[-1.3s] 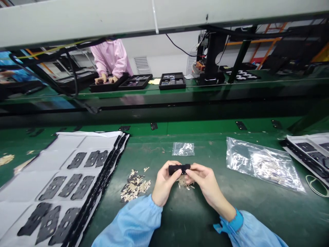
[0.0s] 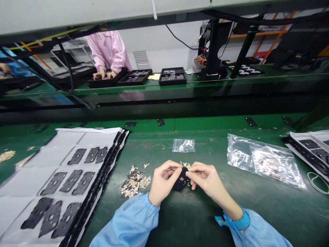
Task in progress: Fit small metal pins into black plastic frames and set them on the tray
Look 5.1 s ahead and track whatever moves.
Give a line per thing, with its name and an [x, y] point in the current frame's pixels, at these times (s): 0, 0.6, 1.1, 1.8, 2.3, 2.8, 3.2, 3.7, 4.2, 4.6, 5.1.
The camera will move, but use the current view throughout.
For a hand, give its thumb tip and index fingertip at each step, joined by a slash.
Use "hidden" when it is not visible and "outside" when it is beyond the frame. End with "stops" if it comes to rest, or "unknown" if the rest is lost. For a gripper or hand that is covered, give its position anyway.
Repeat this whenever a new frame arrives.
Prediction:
black plastic frame: [181, 179] [181, 182] [181, 184] [181, 187] [171, 176] [205, 119] [212, 123] stops
black plastic frame: [131, 124] [131, 124] [131, 124] [131, 124] [131, 124] [143, 122] [146, 116] [151, 187] [106, 197] [127, 174] [134, 169]
left hand: [182, 169]/[183, 169] [181, 170]/[181, 172] [182, 172]/[181, 173] [180, 175]/[181, 174] [178, 161]/[177, 161] [146, 117]/[145, 115] [154, 120]/[154, 121] [173, 172]/[171, 163] [137, 181]/[141, 176] [143, 168]/[143, 166] [147, 165]/[145, 165]
right hand: [186, 174]/[186, 177] [184, 175]/[183, 179] [184, 177]/[183, 180] [184, 178]/[184, 182] [182, 164]/[183, 167] [213, 126]/[209, 121] [201, 133]/[199, 133] [182, 169]/[178, 166] [181, 185]/[169, 179] [183, 181]/[173, 177] [185, 180]/[175, 175]

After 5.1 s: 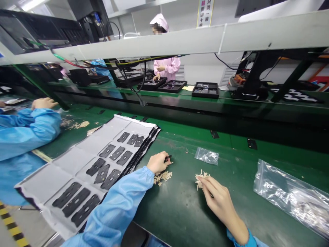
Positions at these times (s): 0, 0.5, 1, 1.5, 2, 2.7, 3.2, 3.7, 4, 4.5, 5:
black plastic frame: [167, 159] [197, 168] [203, 167] [204, 169] [203, 172] [202, 169] [202, 170] [204, 172] [203, 172] [202, 173] [207, 175]
small metal pin strip: hidden [202, 173] [210, 173] [210, 173] [208, 177] [208, 176] [207, 177] [210, 177] [207, 178] [221, 172] [211, 176]
left hand: [171, 162]/[169, 162] [203, 176]/[203, 176] [211, 175]/[208, 179] [212, 179]/[210, 182] [206, 180]/[205, 184] [205, 179]/[204, 181] [206, 181]/[206, 183] [207, 178]/[208, 180] [205, 179]/[206, 182] [201, 177]/[203, 178] [209, 179]/[212, 178]
right hand: [205, 187]/[197, 178] [205, 181]/[203, 177] [212, 176]/[210, 171] [213, 176]/[213, 173] [212, 180]/[208, 182] [216, 179]/[213, 180] [212, 178]/[208, 178] [212, 178]/[210, 181] [210, 180]/[208, 183] [223, 171]/[222, 173] [213, 176]/[213, 179]

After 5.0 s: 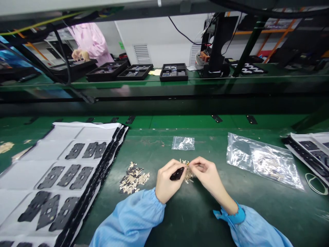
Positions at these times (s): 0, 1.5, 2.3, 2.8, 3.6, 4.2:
black plastic frame: [177, 174] [171, 159] [175, 158] [175, 158] [175, 159] [178, 162]
left hand: [186, 170]/[189, 168] [174, 157]/[173, 155] [178, 159]/[176, 156] [178, 159]/[177, 156] [178, 160]/[177, 156] [181, 163]/[181, 158]
right hand: [189, 165]/[190, 167] [192, 162]/[188, 164] [191, 163]/[183, 165] [191, 162]/[184, 166] [191, 163]/[185, 166] [185, 168]/[186, 170]

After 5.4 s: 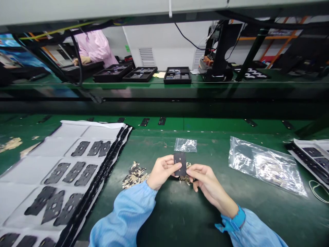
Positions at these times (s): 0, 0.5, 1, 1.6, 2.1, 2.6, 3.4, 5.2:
black plastic frame: [180, 164] [180, 164] [185, 167] [186, 168] [187, 168] [185, 172] [185, 174] [214, 120]
black plastic frame: [144, 121] [144, 121] [144, 121] [144, 121] [144, 121] [144, 121] [144, 121] [174, 120]
left hand: [183, 164]/[183, 160] [181, 163]/[181, 159] [183, 166]/[185, 165] [184, 170]/[188, 168] [184, 173]/[191, 169] [183, 167]/[187, 165] [184, 169]/[186, 168] [177, 123]/[172, 120]
right hand: [188, 171]/[187, 174] [191, 166]/[186, 166] [190, 170]/[186, 170] [194, 171]/[186, 169] [195, 174]/[186, 171] [192, 172]/[188, 172] [190, 173]/[187, 172] [221, 124]/[218, 126]

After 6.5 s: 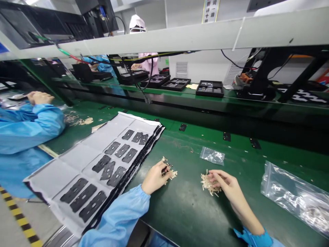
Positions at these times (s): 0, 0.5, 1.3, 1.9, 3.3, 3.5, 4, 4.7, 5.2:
black plastic frame: [164, 170] [159, 171] [183, 175] [211, 174] [207, 175] [207, 175] [207, 174] [205, 173] [203, 171]
small metal pin strip: hidden hidden [198, 180] [219, 175] [213, 177] stops
left hand: [170, 172]/[169, 173] [168, 169]/[169, 169] [196, 177]/[192, 179] [218, 176]/[219, 179] [213, 179]/[213, 182] [214, 179]/[213, 183] [214, 179]/[214, 183] [213, 178]/[213, 182] [210, 174]/[210, 176]
right hand: [214, 173]/[210, 172] [213, 174]/[210, 174] [205, 181]/[200, 180] [223, 177]/[220, 177] [217, 178]/[212, 180] [216, 179]/[212, 181] [217, 181]/[212, 182] [216, 180]/[212, 180] [221, 180]/[214, 179]

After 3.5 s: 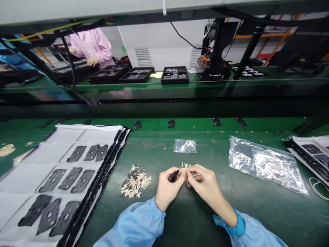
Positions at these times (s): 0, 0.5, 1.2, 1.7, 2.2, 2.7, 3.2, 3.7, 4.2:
small metal pin strip: [186, 171] [186, 171] [185, 171] [186, 169] [187, 170] [187, 170] [186, 173] [187, 171] [191, 165]
left hand: [186, 173]/[186, 177] [186, 173]/[187, 176] [185, 172]/[187, 176] [182, 168]/[183, 170] [187, 172]/[188, 174] [184, 169]/[184, 171] [187, 172]/[186, 177] [186, 174]/[187, 176] [178, 169]/[181, 170]
right hand: [188, 173]/[184, 176] [188, 174]/[184, 177] [189, 174]/[185, 175] [194, 170]/[188, 171] [188, 171]/[188, 173] [189, 173]/[188, 172] [187, 173]/[187, 172] [187, 173]/[187, 176] [193, 165]/[193, 167]

